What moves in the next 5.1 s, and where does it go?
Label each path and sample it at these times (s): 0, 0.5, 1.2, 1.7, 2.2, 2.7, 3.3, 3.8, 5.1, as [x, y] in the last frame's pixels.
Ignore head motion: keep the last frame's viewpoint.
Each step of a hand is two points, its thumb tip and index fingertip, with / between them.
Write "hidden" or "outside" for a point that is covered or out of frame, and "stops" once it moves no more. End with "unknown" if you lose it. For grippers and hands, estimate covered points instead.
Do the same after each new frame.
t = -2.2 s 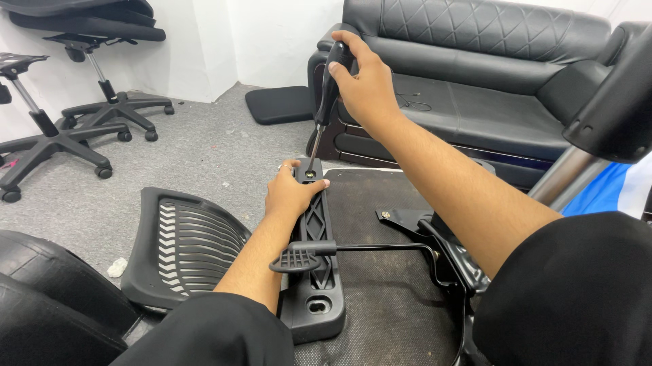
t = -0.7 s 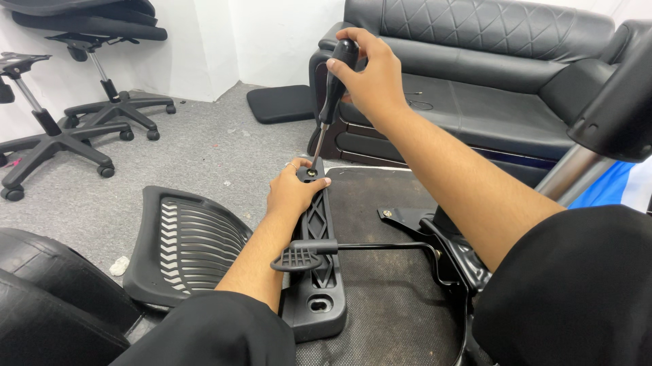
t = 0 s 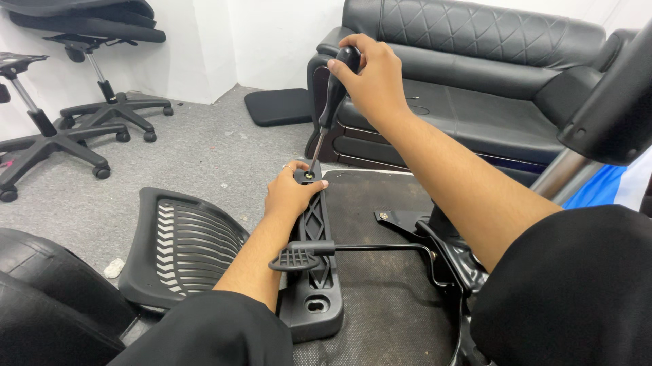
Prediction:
right hand: [333, 67]/[345, 50] [325, 67]/[336, 53] [337, 66]/[340, 43] [330, 66]/[336, 42] [328, 70]/[334, 43] [325, 73]/[331, 48] [334, 72]/[335, 53] [324, 72]/[339, 52] [336, 79]/[345, 51]

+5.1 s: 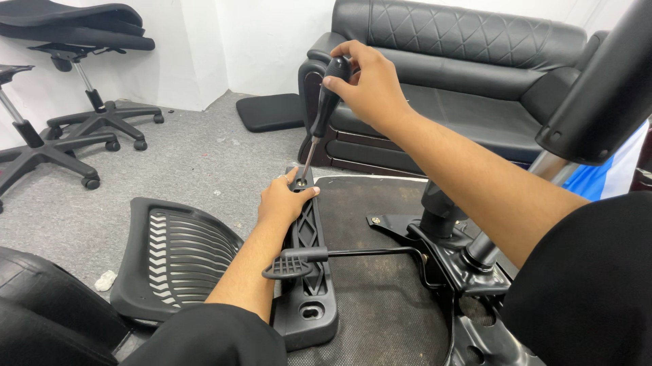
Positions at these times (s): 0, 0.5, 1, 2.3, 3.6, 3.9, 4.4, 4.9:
black-handled screwdriver: [323, 119] [318, 119] [319, 119] [317, 118] [312, 111] stops
right hand: [327, 85]/[335, 57] [320, 91]/[326, 59] [326, 89]/[322, 59] [316, 81]/[317, 60] [319, 72]/[317, 43] [324, 67]/[324, 42] [316, 71]/[324, 46] [323, 70]/[321, 44]

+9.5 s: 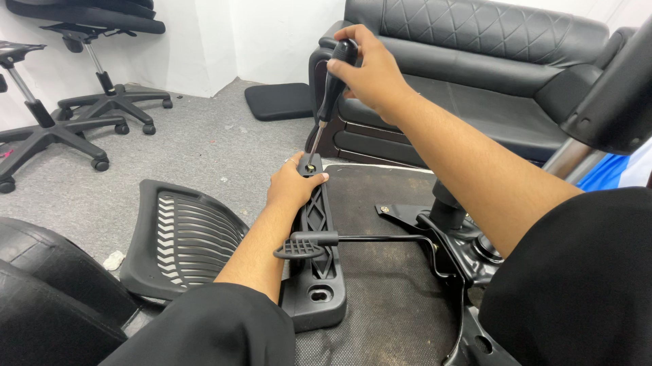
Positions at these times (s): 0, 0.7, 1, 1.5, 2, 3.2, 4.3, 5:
black-handled screwdriver: [329, 103] [338, 98] [338, 100] [377, 80] [386, 133] [381, 146] [393, 147] [400, 142]
brass-coloured screw: [310, 168] [309, 167] [309, 166] [309, 165] [310, 166] [314, 161] [273, 187] hidden
left hand: [326, 179]/[302, 155] [325, 179]/[308, 156] [325, 179]/[308, 156] [325, 177]/[307, 163] [312, 168]/[310, 163] [315, 161]/[315, 162] [280, 175]/[279, 185] [345, 219]/[323, 197]
right hand: [333, 68]/[338, 40] [345, 61]/[359, 31] [343, 64]/[357, 35] [387, 36]/[418, 8] [401, 123]/[437, 115] [394, 132]/[431, 120] [420, 123]/[455, 116] [427, 123]/[461, 118]

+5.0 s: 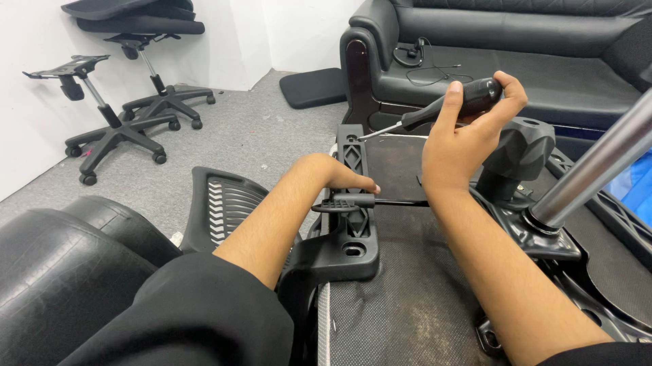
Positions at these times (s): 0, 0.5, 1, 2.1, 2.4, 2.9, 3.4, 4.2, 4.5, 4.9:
black-handled screwdriver: [430, 112] [431, 112] [437, 110] [402, 109] [394, 111] [389, 111] [382, 111] [374, 114] [376, 111] [370, 110]
black plastic armrest: [352, 195] [329, 189] [325, 178] [228, 190] [205, 215] [234, 227] [271, 250] [272, 234] [271, 227] [271, 227]
left hand: [377, 196]/[354, 179] [356, 187]/[340, 186] [349, 176]/[329, 175] [247, 178]/[235, 189] [221, 202]/[208, 224] [250, 218]/[242, 234] [292, 247]/[281, 265] [290, 248]/[285, 259] [282, 246]/[276, 254] [286, 243]/[279, 245]
right hand: [457, 89]/[494, 80] [462, 88]/[499, 78] [471, 88]/[513, 78] [440, 76]/[476, 60] [430, 75]/[465, 59] [419, 74]/[449, 58] [406, 77]/[443, 45] [397, 78]/[426, 52] [399, 75]/[430, 45] [392, 69]/[424, 44]

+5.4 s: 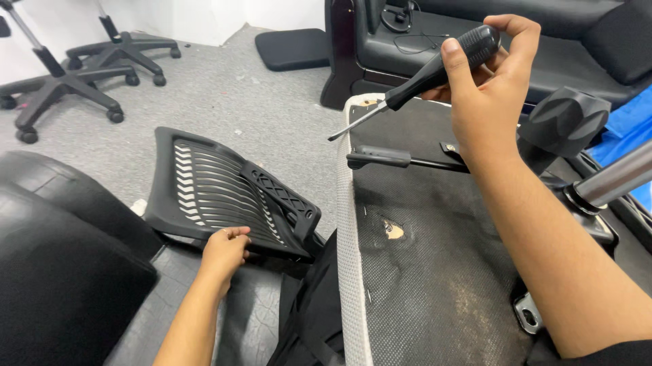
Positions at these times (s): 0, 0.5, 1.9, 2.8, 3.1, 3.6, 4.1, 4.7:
black-handled screwdriver: [418, 85] [371, 115] [360, 115] outside outside outside outside outside
office chair seat with metal mechanism and gas lift: [514, 216] [514, 216] [483, 248] [470, 255] [478, 257] [499, 247] [500, 260] [522, 271]
left hand: [247, 239]/[250, 230] [157, 350]/[167, 337] [377, 262]/[357, 243] [338, 263]/[322, 246] [338, 263]/[324, 245] [327, 241]/[326, 242] [321, 236]/[296, 232] [619, 190]/[591, 186]
right hand: [450, 45]/[489, 24] [412, 76]/[434, 45] [376, 88]/[408, 55] outside outside outside outside outside

